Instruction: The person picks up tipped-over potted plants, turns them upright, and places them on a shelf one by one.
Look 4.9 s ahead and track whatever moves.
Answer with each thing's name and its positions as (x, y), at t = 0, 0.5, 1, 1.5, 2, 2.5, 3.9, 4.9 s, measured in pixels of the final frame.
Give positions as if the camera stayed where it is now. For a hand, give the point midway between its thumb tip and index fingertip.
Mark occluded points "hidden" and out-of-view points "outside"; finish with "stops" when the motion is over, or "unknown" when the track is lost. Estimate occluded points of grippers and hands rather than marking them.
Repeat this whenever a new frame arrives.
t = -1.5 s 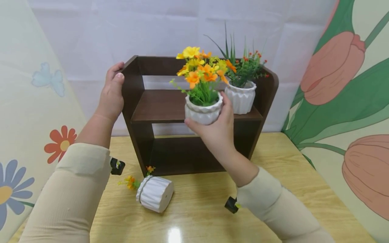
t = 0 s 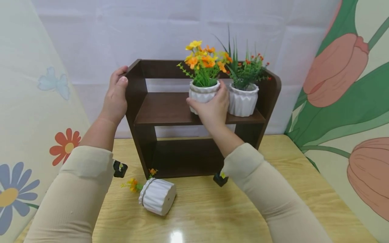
right hand: (197, 89) (196, 90) (195, 90) (195, 91) (196, 90) (199, 94) (179, 134) (156, 166)

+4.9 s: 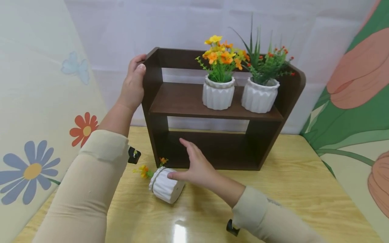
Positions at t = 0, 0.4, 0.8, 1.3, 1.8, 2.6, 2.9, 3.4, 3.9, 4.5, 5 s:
white pot with sparse yellow and orange flowers: (163, 184) (163, 184) (163, 184) (163, 184) (162, 184) (163, 184) (166, 184) (172, 184) (175, 184) (182, 185) (188, 187)
right hand: (167, 156) (160, 164) (156, 173) (152, 178) (151, 180) (153, 180) (158, 179) (166, 180) (171, 182) (179, 184) (184, 186)

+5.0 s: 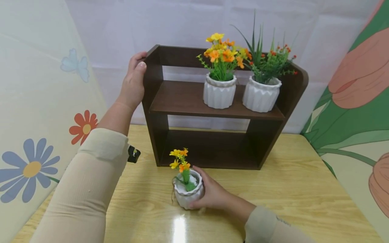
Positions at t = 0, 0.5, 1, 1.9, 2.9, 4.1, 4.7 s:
white pot with sparse yellow and orange flowers: (188, 186) (189, 187) (190, 188) (191, 189) (189, 168) (184, 115) (180, 86)
right hand: (184, 184) (186, 186) (185, 188) (185, 190) (184, 170) (180, 115) (176, 87)

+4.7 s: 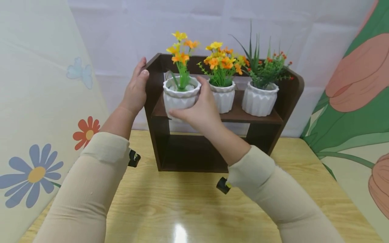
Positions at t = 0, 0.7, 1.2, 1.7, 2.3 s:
right hand: (177, 93) (173, 84) stops

